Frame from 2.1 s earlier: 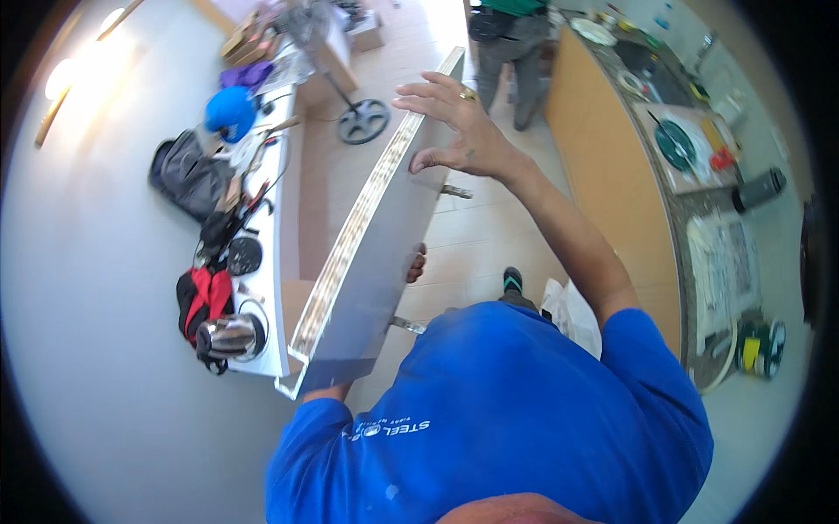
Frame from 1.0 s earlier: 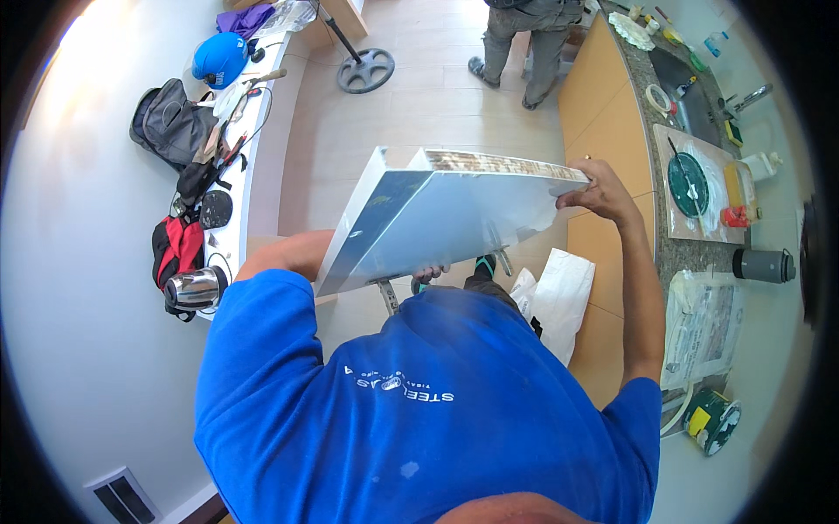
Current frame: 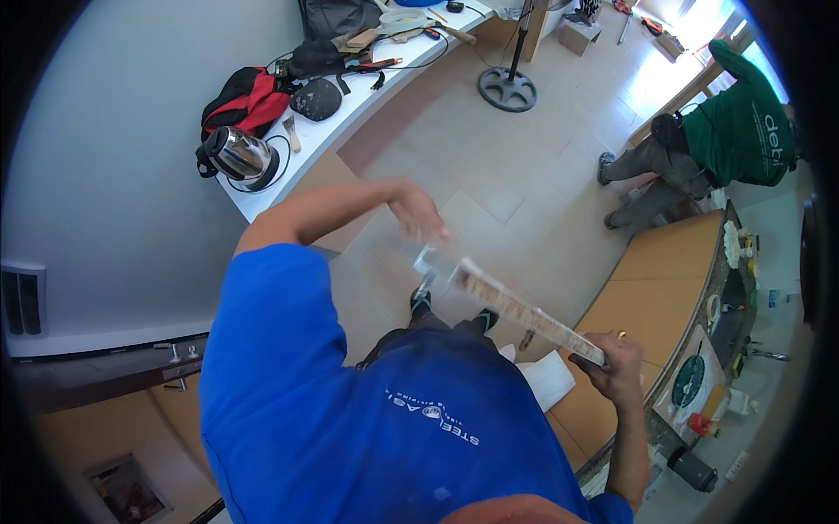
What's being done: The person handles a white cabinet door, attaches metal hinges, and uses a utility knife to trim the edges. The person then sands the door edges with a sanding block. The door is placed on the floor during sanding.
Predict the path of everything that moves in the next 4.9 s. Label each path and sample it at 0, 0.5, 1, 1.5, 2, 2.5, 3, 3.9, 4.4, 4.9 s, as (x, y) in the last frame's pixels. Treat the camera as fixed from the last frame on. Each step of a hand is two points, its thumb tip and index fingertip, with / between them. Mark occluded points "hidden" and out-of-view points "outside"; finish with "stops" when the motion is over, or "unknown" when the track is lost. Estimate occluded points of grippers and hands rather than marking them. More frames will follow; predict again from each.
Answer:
white cabinet door with hinges: (514, 309) (537, 308) (527, 292) (522, 243) (525, 233) (577, 219) (561, 218) (542, 187) (531, 191) (534, 183)
small wooden block plane: hidden hidden hidden hidden (372, 52) (499, 188) (523, 131) (514, 91) (509, 92) (517, 87)
left hand: (444, 232)/(439, 241) (364, 161)/(358, 158) (363, 70)/(343, 72) (369, 65)/(349, 70) (375, 55)/(379, 60) (506, 186)/(505, 196) (527, 129)/(529, 135) (516, 89)/(516, 94) (512, 91)/(512, 97) (524, 86)/(524, 91)
right hand: (575, 361)/(582, 340) (551, 341)/(564, 341) (534, 311)/(545, 321) (530, 259)/(537, 275) (531, 244)/(535, 262) (582, 243)/(581, 258) (593, 250)/(588, 257) (560, 227)/(562, 226) (483, 259)/(514, 244) (497, 249)/(523, 233)

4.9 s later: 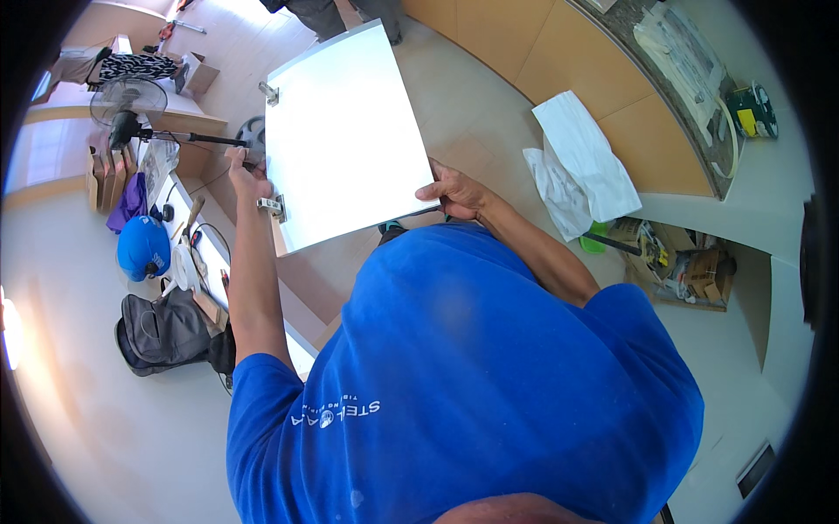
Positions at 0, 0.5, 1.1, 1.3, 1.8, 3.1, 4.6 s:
white cabinet door with hinges: (346, 141) (342, 147) (334, 148) (332, 146) (311, 142) (297, 169) (370, 175)
small wooden block plane: (245, 156) (244, 160) (246, 156) (247, 155) (234, 157) (230, 196) (307, 203)
left hand: (243, 149)/(249, 148) (244, 150)/(242, 153) (244, 142)/(241, 147) (248, 143)/(242, 145) (232, 146)/(230, 150) (233, 176)/(234, 183) (309, 195)/(314, 201)
right hand: (418, 196)/(402, 158) (412, 175)/(393, 151) (401, 150)/(383, 144) (395, 142)/(379, 138) (369, 103)/(349, 116) (343, 153)/(328, 151) (425, 165)/(409, 160)

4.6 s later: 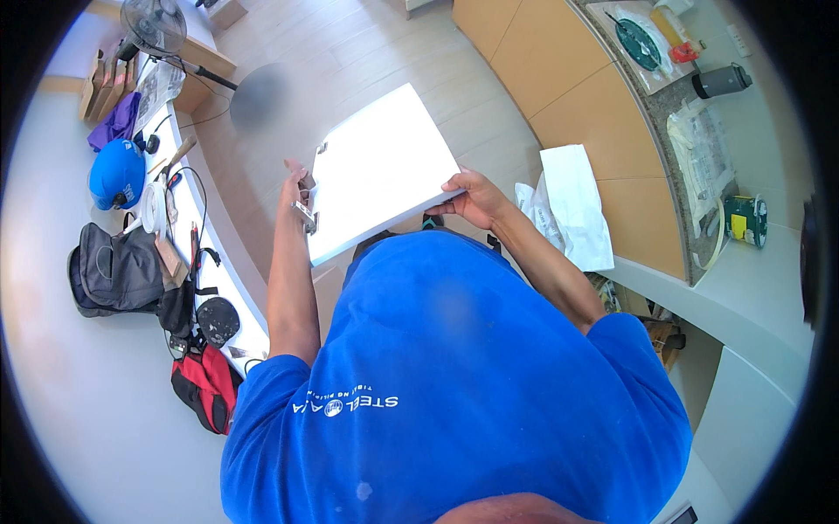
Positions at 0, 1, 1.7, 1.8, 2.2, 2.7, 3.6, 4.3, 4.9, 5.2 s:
white cabinet door with hinges: (378, 170) (393, 51) (488, 53) (505, 58) (540, 70) (512, 166) (482, 201) (467, 202) (464, 206) (462, 209)
small wooden block plane: (300, 177) (350, 69) (421, 54) (431, 52) (328, 187) (316, 263) (326, 267) (339, 254) (368, 218) (371, 214)
left hand: (305, 170)/(307, 176) (331, 76)/(379, 72) (430, 63)/(471, 79) (414, 47)/(457, 63) (333, 177)/(335, 184) (317, 264)/(319, 270) (322, 264)/(327, 262) (332, 247)/(339, 250) (369, 212)/(371, 210) (373, 204)/(374, 207)
right hand: (444, 182)/(427, 171) outside unknown

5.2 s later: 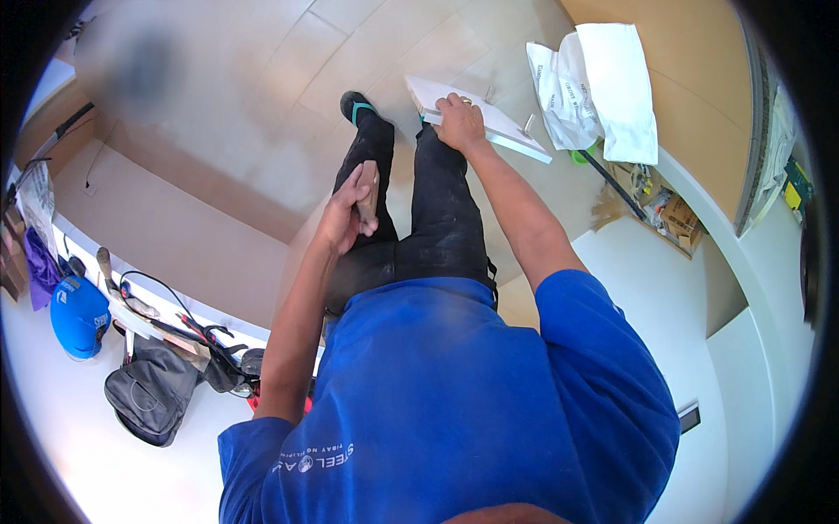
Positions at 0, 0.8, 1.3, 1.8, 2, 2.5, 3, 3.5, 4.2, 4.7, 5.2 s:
white cabinet door with hinges: (478, 118) (462, 128) stops
small wooden block plane: (367, 191) (395, 129) (399, 127) (404, 122) (404, 122) (400, 129) (397, 129) (399, 133) (490, 171) (570, 182) (495, 116)
left hand: (367, 187)/(362, 167) (384, 120)/(397, 113) (387, 116)/(407, 116) (384, 116)/(413, 120) (383, 116)/(412, 120) (377, 123)/(409, 123) (370, 124)/(407, 120) (365, 132)/(411, 107) (476, 216)/(437, 110) (535, 247)/(548, 198) (409, 219)/(378, 181)
right hand: (440, 123)/(440, 107) (427, 159)/(425, 128) (407, 114)/(403, 109) (457, 73)/(456, 74) (440, 91)/(445, 85) (408, 109)/(408, 101) (399, 122)/(402, 100) (401, 132)/(405, 94) (622, 138)/(487, 77) (698, 151)/(578, 73) (514, 57)/(475, 85)

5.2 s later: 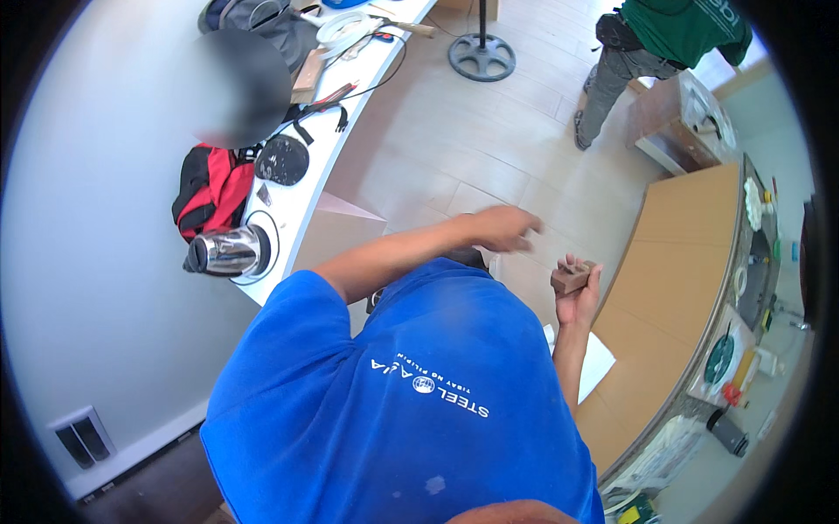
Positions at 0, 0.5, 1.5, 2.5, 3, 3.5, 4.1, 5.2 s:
small wooden block plane: (572, 276) (568, 275) (607, 219) (630, 247) (627, 248) (624, 244) (598, 249) (595, 250)
red and black utility knife: (333, 96) (338, 96) (423, 84) (609, 229) (609, 231) (604, 234) (579, 219) (564, 236)
left hand: (529, 251)/(534, 234) (336, 96)/(331, 95) (426, 57)/(443, 54) (606, 238)/(608, 226) (605, 239)/(607, 228) (596, 242)/(596, 226) (590, 219)/(585, 213) (579, 242)/(571, 235)
right hand: (602, 266)/(581, 261) (585, 263)/(571, 256) (594, 235)/(621, 209) (619, 259)/(643, 244) (617, 260)/(641, 243) (613, 257)/(636, 241) (597, 264)/(608, 241) (594, 268)/(605, 242)

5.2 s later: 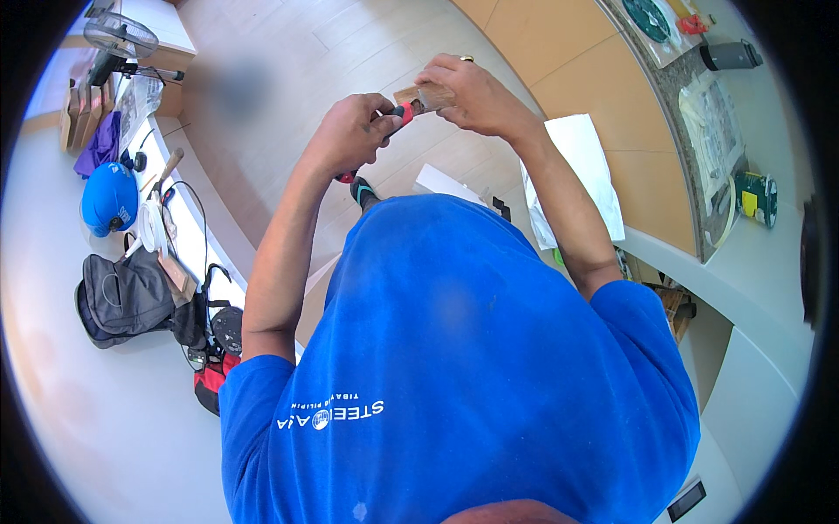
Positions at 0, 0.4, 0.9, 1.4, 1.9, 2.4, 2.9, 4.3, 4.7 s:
small wooden block plane: (425, 98) (428, 102) (427, 104) (435, 101) (427, 108) (429, 117) (430, 118) (491, 14) (535, 1)
red and black utility knife: (380, 134) (384, 135) (379, 131) (380, 133) (380, 142) (384, 147) (380, 139) (441, 26) (388, 45)
left hand: (398, 117)/(392, 120) (402, 125)/(398, 127) (402, 121)/(394, 122) (398, 120)/(395, 120) (400, 133)/(394, 134) (403, 135)/(397, 139) (396, 123)/(393, 128) (425, 41)/(446, 13) (384, 60)/(397, 29)
right hand: (445, 108)/(420, 83) (440, 117)/(417, 59) (441, 116)/(417, 70) (441, 120)/(432, 71) (437, 124)/(421, 80) (439, 133)/(421, 91) (440, 131)/(424, 92) (525, 8)/outside (523, 18)/outside

